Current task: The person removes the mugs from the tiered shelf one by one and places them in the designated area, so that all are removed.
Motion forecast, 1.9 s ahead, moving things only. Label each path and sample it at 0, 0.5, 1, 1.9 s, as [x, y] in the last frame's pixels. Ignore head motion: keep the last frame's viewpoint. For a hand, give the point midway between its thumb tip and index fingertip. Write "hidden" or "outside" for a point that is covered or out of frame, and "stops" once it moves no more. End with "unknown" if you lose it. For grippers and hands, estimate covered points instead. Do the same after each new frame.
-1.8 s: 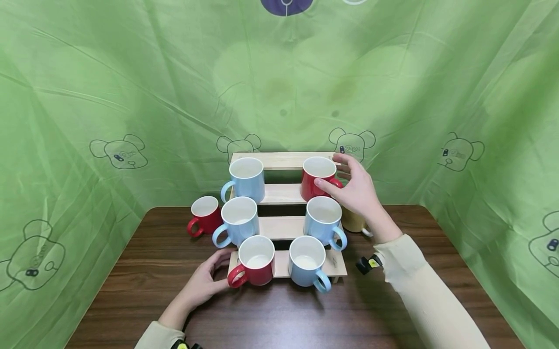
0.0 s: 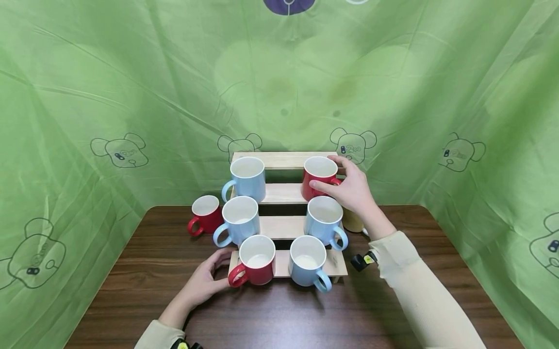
red mug: [320, 177] [320, 178] [321, 177] [333, 171]
right hand: [321, 169] [321, 169] [322, 168] [335, 160]

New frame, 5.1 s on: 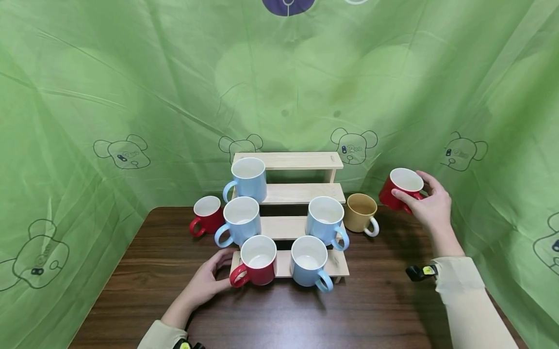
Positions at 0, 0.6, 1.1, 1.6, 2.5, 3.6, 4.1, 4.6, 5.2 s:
red mug: [402, 188] [400, 198] [396, 205] [393, 209] stops
right hand: [408, 180] [406, 192] [401, 198] [397, 203] [396, 205] [396, 209] [362, 239] [349, 257] [341, 265]

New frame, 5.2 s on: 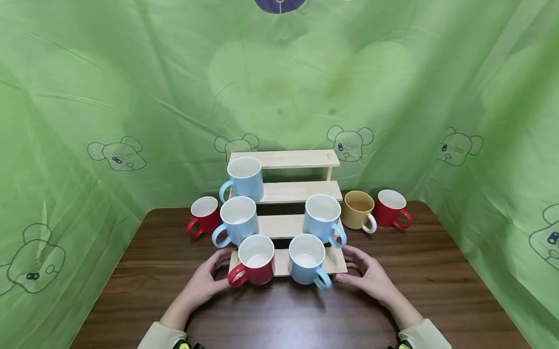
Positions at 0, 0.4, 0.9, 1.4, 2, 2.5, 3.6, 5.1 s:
left hand: [234, 266] [234, 266] [234, 266] [234, 267] [235, 267] [227, 266] [199, 181] [236, 165]

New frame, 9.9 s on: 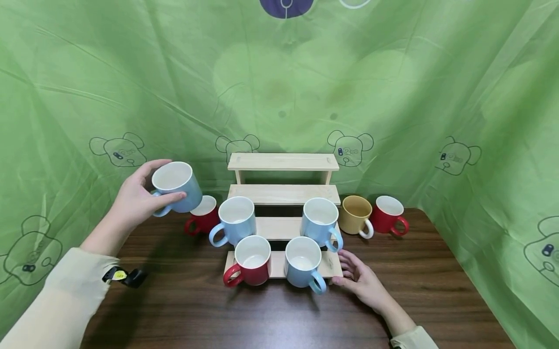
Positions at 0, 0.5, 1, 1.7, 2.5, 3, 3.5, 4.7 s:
light blue mug: [177, 186] [165, 193] [161, 197] [164, 207] [170, 211] stops
left hand: [173, 179] [159, 185] [153, 190] [158, 200] [165, 205] [166, 206] [166, 206] [152, 194]

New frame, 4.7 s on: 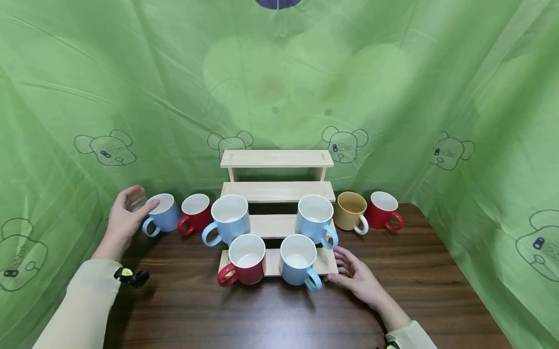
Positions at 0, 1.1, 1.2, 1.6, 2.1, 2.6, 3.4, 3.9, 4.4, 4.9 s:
left hand: [142, 194] [176, 197] [180, 198] [199, 205] [212, 209] [222, 212] [229, 210] stops

